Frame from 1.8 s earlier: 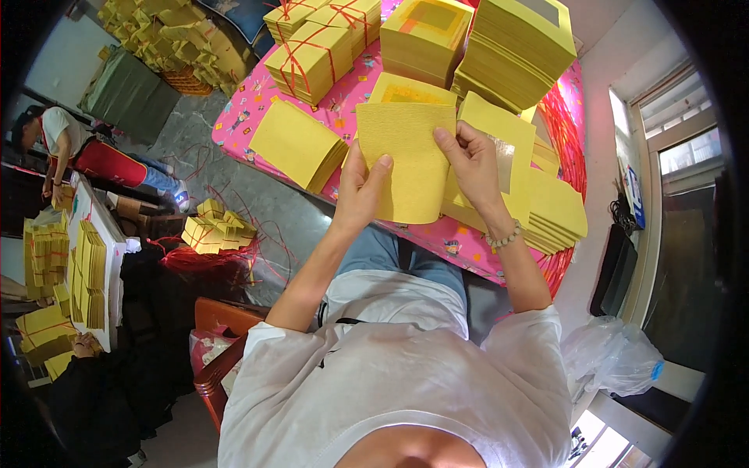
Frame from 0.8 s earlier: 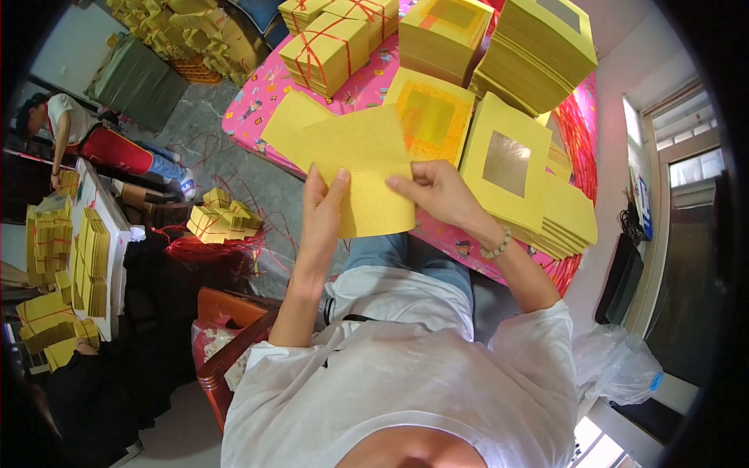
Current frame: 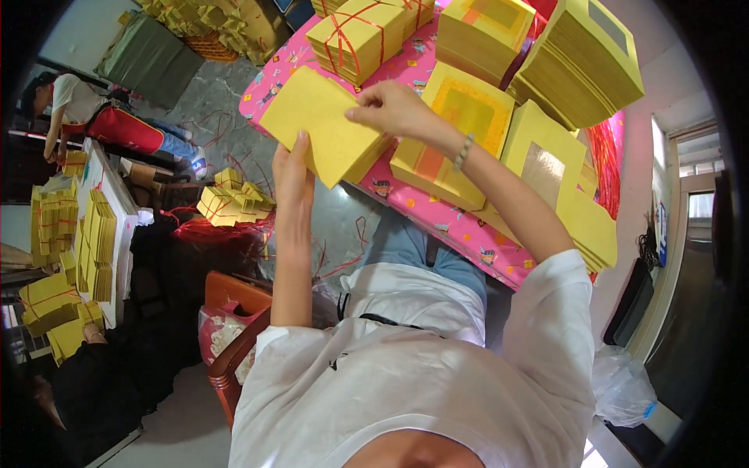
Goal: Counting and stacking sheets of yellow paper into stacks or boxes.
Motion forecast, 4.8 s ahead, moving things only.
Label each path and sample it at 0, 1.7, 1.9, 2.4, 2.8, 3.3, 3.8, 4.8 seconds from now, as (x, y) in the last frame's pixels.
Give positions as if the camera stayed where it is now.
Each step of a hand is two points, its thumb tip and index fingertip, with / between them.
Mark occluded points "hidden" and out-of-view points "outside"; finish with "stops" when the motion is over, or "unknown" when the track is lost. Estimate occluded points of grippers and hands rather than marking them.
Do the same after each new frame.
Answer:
folded yellow paper: (321, 124) (343, 120) (348, 126) (354, 137) stops
folded yellow paper with gold foil: (461, 119) (461, 119) (461, 119) (461, 119) (461, 119) (461, 133) (462, 130) (481, 132)
left hand: (303, 131)/(304, 120) (348, 117)/(322, 92) (370, 119)/(351, 92) (370, 118)/(352, 92) (362, 112)/(340, 86) (360, 113)/(349, 89) (425, 181)/(430, 159) (452, 153)/(452, 122)
right hand: (350, 116)/(366, 117) (371, 114)/(382, 103) (394, 117)/(404, 106) (448, 193)/(458, 177) (453, 185)/(459, 179) (453, 179)/(458, 178) (454, 175)/(460, 174) (475, 171)/(486, 123)

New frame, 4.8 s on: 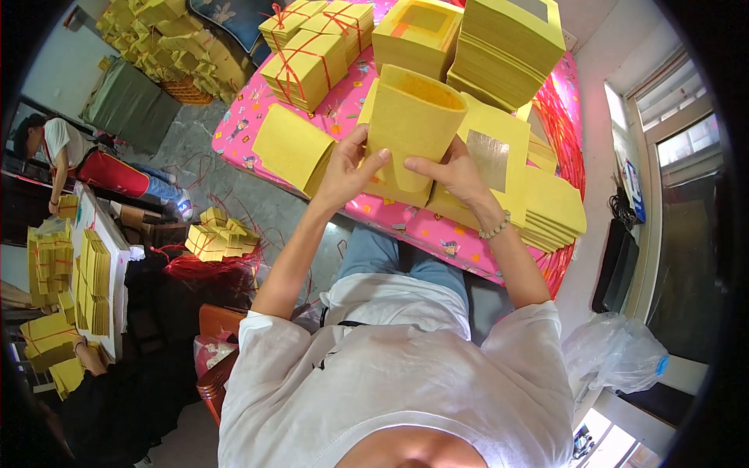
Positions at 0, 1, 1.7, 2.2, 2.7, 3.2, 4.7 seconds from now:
folded yellow paper with gold foil: (412, 129) (417, 136) (418, 126) (422, 130) (427, 131) (430, 142) (388, 162)
left hand: (389, 152)/(386, 126) (402, 134)/(402, 109) (399, 123)/(405, 107) (411, 117)/(410, 119) (414, 122)/(415, 111) (408, 149)/(402, 122) (372, 154)/(372, 133)
right hand: (409, 163)/(418, 121) (424, 136)/(423, 124) (415, 133)/(425, 115) (424, 126)/(425, 118) (425, 137)/(431, 118) (429, 165)/(441, 132) (408, 159)/(409, 165)

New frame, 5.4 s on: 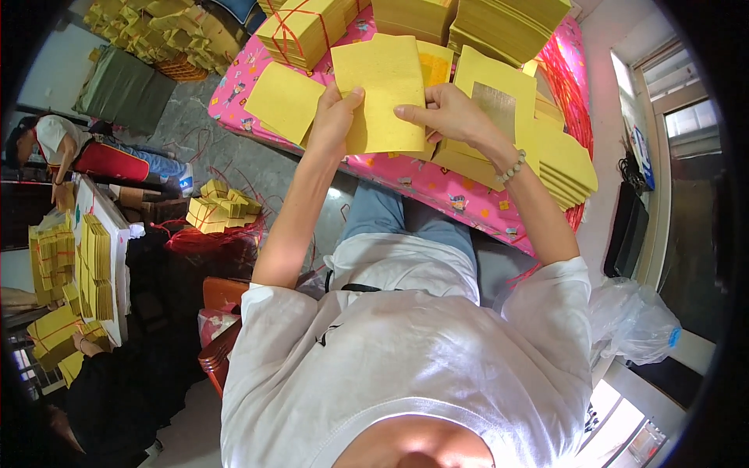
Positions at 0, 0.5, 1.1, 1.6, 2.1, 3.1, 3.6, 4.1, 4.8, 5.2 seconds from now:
folded yellow paper with gold foil: (380, 97) (365, 93) (353, 113) (322, 134) (273, 109) (288, 96) stops
folded yellow paper with gold foil: (433, 70) (433, 70) (433, 70) (433, 70) (433, 70) (433, 70) (433, 70) (433, 70) (433, 70) (393, 78)
left hand: (362, 88)/(364, 76) (342, 89)/(343, 77) (333, 116)/(329, 100) (315, 144)/(314, 129) (267, 131)/(267, 120) (280, 111)/(278, 111) (285, 110)/(269, 113) (282, 112)/(251, 115) (272, 112)/(254, 109) (353, 128)/(351, 110)
right hand: (397, 108)/(409, 117) (391, 121)/(398, 128) (384, 97)/(390, 111) (361, 129)/(375, 137) (327, 133)/(341, 133) (327, 91)/(339, 91) (330, 94)/(326, 82) (364, 88)/(366, 78) (412, 140)/(420, 127) (411, 130)/(419, 125)

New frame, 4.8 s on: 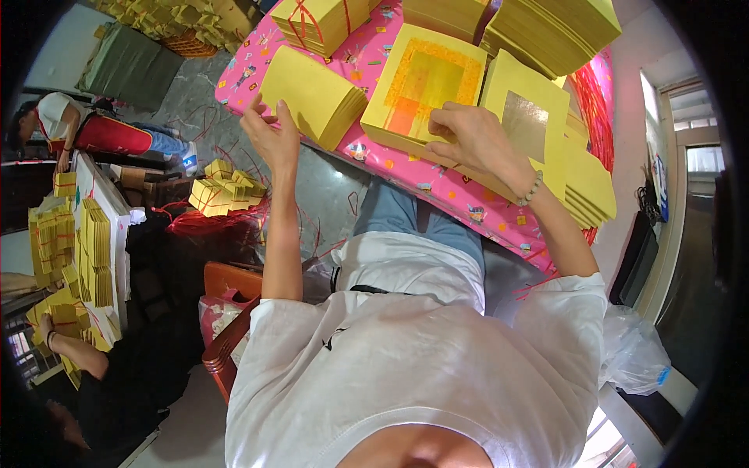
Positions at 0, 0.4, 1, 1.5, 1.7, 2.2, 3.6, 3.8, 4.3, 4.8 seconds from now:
folded yellow paper with gold foil: (428, 85) (432, 89) (433, 91) (442, 80) (447, 72) (434, 76) (463, 97) (465, 95) (482, 98) (465, 102)
left hand: (283, 102)/(264, 98) (373, 127)/(372, 108) (375, 128)/(374, 112) (400, 129)/(407, 105) (402, 114)/(415, 99) (400, 90)/(406, 70) (443, 92)/(439, 76) (446, 91)/(443, 71) (454, 108)/(442, 67) (443, 94)/(440, 69)
right hand: (436, 146)/(445, 133) (435, 135)/(443, 130) (433, 128)/(442, 129) (435, 124)/(445, 122) (443, 116)/(453, 100) (448, 106)/(472, 56) (461, 90)/(468, 74) (461, 91)/(471, 72) (465, 111)/(483, 79) (475, 83)/(466, 76)

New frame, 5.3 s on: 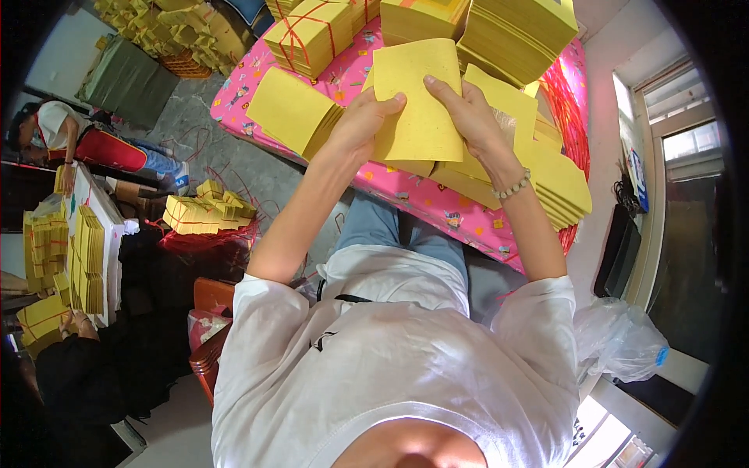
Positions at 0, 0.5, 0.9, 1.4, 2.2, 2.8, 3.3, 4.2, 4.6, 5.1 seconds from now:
folded yellow paper with gold foil: (418, 101) (406, 129) (381, 140) (356, 138) (277, 141) (288, 112) (294, 114) hidden hidden hidden
stack of folded yellow papers: (295, 115) (295, 115) (295, 115) (295, 115) (295, 115) (295, 115) (293, 106) (273, 112) (309, 90) (394, 114)
left hand: (406, 92)/(410, 85) (395, 126)/(390, 99) (368, 139)/(364, 112) (341, 139)/(337, 116) (266, 156)/(262, 141) (277, 119)/(274, 118) (285, 124)/(270, 126) (257, 131)/(268, 124) (261, 115)/(282, 101) (302, 120)/(331, 106)
right hand: (428, 77)/(420, 84) (433, 92)/(424, 96) (411, 125)/(406, 130) (384, 141)/(388, 150) (312, 154)/(331, 146) (308, 101)/(321, 92) (311, 101)/(325, 105) (271, 110)/(301, 107) (350, 80)/(340, 87) (405, 120)/(399, 104)

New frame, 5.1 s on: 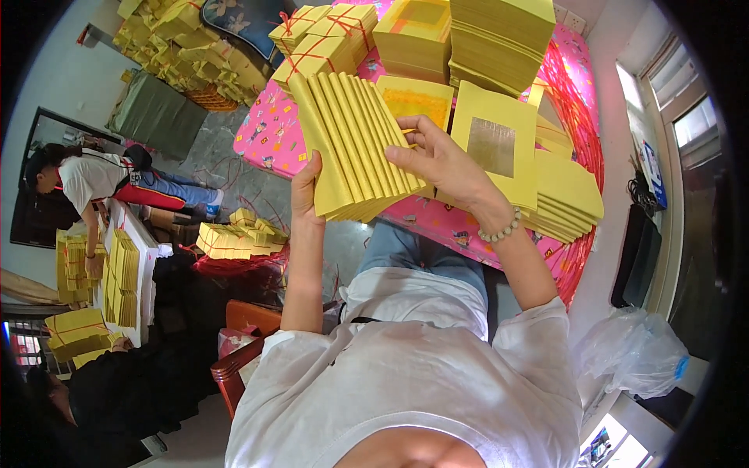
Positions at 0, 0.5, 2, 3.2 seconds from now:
stack of folded yellow papers: (355, 146) (403, 156) (378, 106) (384, 96)
left hand: (308, 153)/(334, 137) (343, 152)/(364, 138) (401, 154)/(365, 103) (397, 149)/(374, 113)
right hand: (390, 146)/(391, 130) (419, 164)/(422, 140) (407, 159)/(425, 82) (404, 149)/(420, 78)

